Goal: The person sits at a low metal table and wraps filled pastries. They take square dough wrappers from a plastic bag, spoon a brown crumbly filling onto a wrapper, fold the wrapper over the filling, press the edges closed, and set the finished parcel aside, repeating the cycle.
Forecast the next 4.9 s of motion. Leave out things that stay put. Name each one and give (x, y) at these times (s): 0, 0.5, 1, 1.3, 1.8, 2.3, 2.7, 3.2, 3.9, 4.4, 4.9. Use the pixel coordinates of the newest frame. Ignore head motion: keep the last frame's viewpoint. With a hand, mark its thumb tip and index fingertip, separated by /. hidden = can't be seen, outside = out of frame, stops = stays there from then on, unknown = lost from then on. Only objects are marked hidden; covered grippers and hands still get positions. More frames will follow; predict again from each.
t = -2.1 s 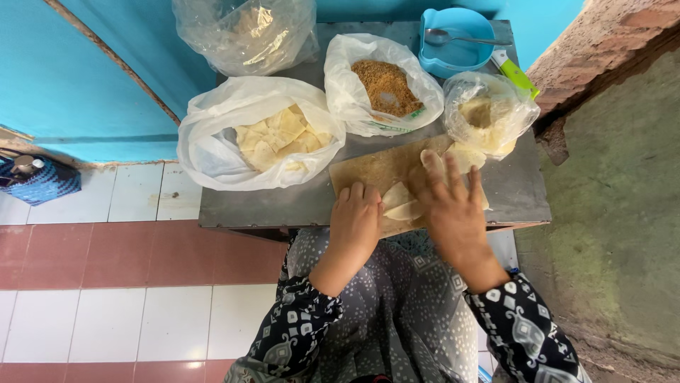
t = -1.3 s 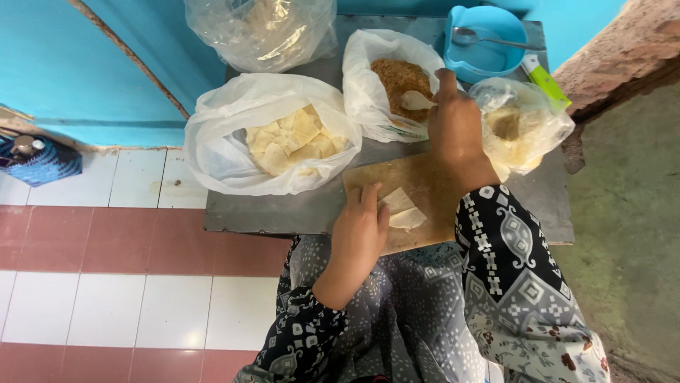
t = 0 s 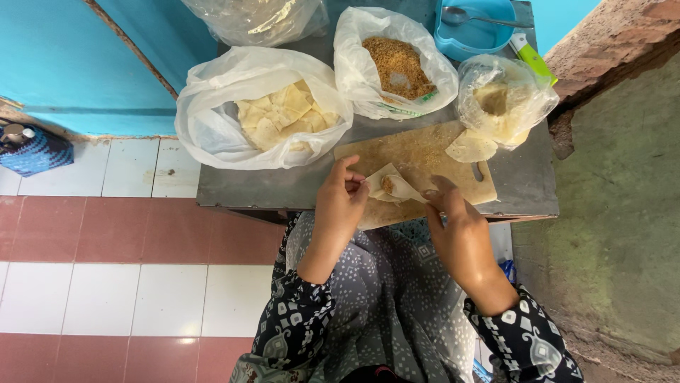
thin dough wrapper: (389, 185) (387, 187) (381, 192) (375, 190) (371, 190) (377, 188) (381, 189) (375, 184) (380, 187) (381, 185) (383, 182)
left hand: (366, 183)/(357, 157) (371, 183)/(360, 156) (372, 188)/(364, 164) (366, 192)/(360, 162) (362, 196)/(358, 162) (369, 195)/(369, 162) (370, 193)/(368, 175) (367, 193)/(362, 183) (372, 194)/(368, 178) (371, 201)/(373, 194) (379, 195)/(376, 189)
right hand: (430, 204)/(438, 179) (415, 230)/(404, 196) (459, 185)/(476, 169) (411, 193)/(415, 166) (399, 214)/(381, 186) (399, 215)/(373, 195) (407, 211)/(396, 185) (375, 193)/(407, 152) (395, 199)/(403, 163) (385, 212)/(393, 181) (388, 191)/(409, 158)

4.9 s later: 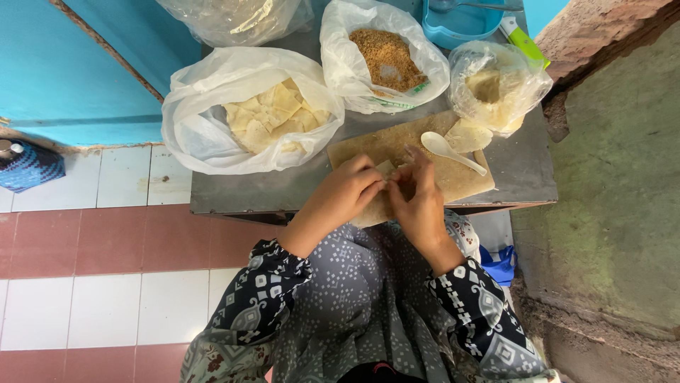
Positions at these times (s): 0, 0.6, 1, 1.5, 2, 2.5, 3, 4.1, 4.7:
thin dough wrapper: (387, 173) (391, 174) (386, 175) (387, 170) (384, 170) (387, 164) (375, 158) hidden hidden
left hand: (383, 187)/(379, 182) (379, 191)/(378, 180) (377, 177)/(369, 173) (373, 175)/(370, 170) (367, 188)/(371, 176) (379, 183)/(374, 147) (353, 171)/(350, 126) (245, 87)/(243, 70) (250, 97)/(248, 89)
right hand: (392, 182)/(412, 147) (393, 189)/(402, 161) (392, 182)/(410, 149) (394, 178)/(400, 153) (399, 181)/(395, 155) (391, 187)/(406, 149) (384, 162)/(396, 116) outside (273, 85)/(282, 15)

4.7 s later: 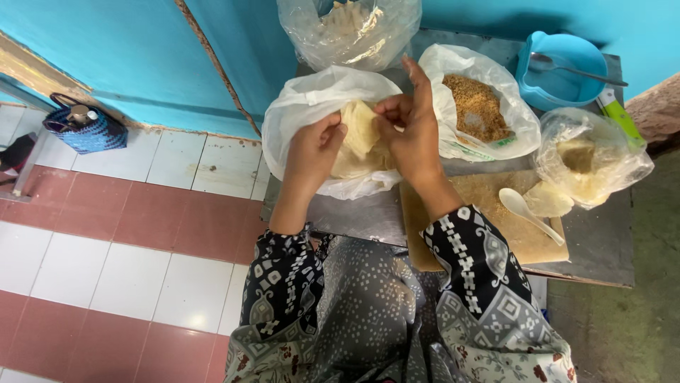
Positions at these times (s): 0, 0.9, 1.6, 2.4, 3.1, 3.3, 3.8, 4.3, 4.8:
thin dough wrapper: (359, 128) (352, 143) (344, 143) (334, 148) (463, 229) (480, 240) (470, 230) stops
small stack of dough wrappers: hidden hidden (377, 123) (391, 128) (378, 143) stops
left hand: (347, 127)/(344, 119) (343, 135)/(346, 138) (322, 137)/(324, 135) (302, 150)/(298, 138) (442, 227)/(444, 214) (468, 235)/(464, 228) (455, 230)/(449, 221) (448, 232)/(445, 217) (447, 231)/(443, 218)
right hand: (374, 121)/(405, 60) (362, 132)/(379, 93) (367, 135)/(383, 98) (411, 120)/(436, 95) (489, 236)/(513, 199) (501, 240)/(519, 211) (585, 207)/(583, 175) (613, 191)/(587, 175) (601, 192)/(581, 178)

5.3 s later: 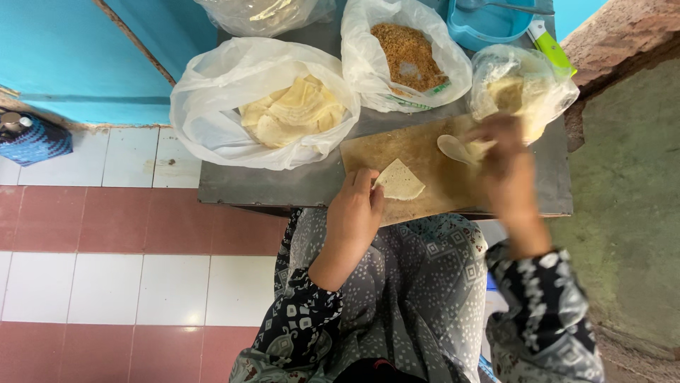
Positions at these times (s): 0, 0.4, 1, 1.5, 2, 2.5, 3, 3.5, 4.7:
white plastic spoon: (458, 152) (458, 152) (458, 152) (457, 126) (420, 62) (436, 73) (433, 161) hidden (465, 168)
left hand: (379, 187)/(374, 176) (381, 188)/(375, 178) (382, 187)/(373, 180) (380, 184)/(375, 177) (382, 184)/(378, 175) (379, 184)/(376, 173) (379, 185)/(374, 173) (385, 188)/(382, 177) (390, 192)/(390, 185)
right hand: (495, 159)/(467, 137) (427, 185)/(411, 153) (434, 187)/(416, 155) (475, 144)/(503, 103) (436, 52)/(455, 21) (464, 66)/(483, 42) (468, 160)/(489, 139) (430, 218)/(428, 206) (413, 183)/(441, 138)

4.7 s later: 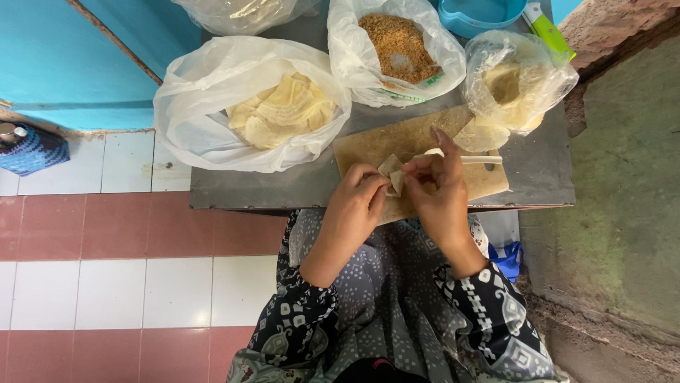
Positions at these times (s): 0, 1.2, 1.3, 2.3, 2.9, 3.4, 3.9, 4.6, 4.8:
left hand: (385, 188)/(385, 181) (391, 201)/(387, 188) (390, 201)/(387, 185) (389, 205)/(389, 186) (390, 180)/(384, 177) (386, 185)/(385, 175) (386, 182)/(382, 177) (381, 190)/(383, 179) (382, 187)/(384, 176)
right hand: (409, 178)/(436, 130) (401, 188)/(420, 147) (400, 191)/(419, 149) (401, 190)/(409, 159) (402, 184)/(424, 142) (401, 186)/(407, 150) (400, 182)/(414, 137) (397, 185)/(398, 154) (399, 179)/(410, 144)

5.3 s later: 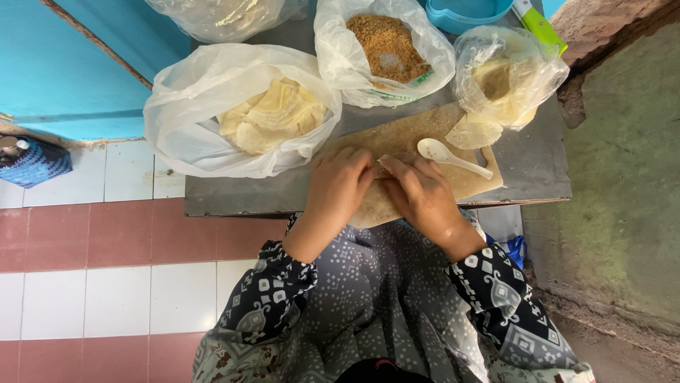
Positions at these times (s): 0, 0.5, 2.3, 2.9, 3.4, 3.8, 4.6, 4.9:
thin dough wrapper: hidden hidden hidden (260, 97) (273, 86) (230, 110) (328, 120) (386, 132)
left hand: (373, 172)/(369, 164) (364, 182)/(368, 166) (268, 107)/(259, 90) (262, 109)/(257, 106) (275, 92)/(263, 82) (223, 112)/(221, 107) (323, 134)/(315, 114) (268, 118)/(267, 106)
right hand: (386, 182)/(387, 157) (388, 180)/(379, 147) (258, 6)/outside (275, 106)/(255, 40) (290, 77)/(311, 11) (274, 103)/(248, 44) (345, 122)/(373, 76) (413, 128)/(442, 96)

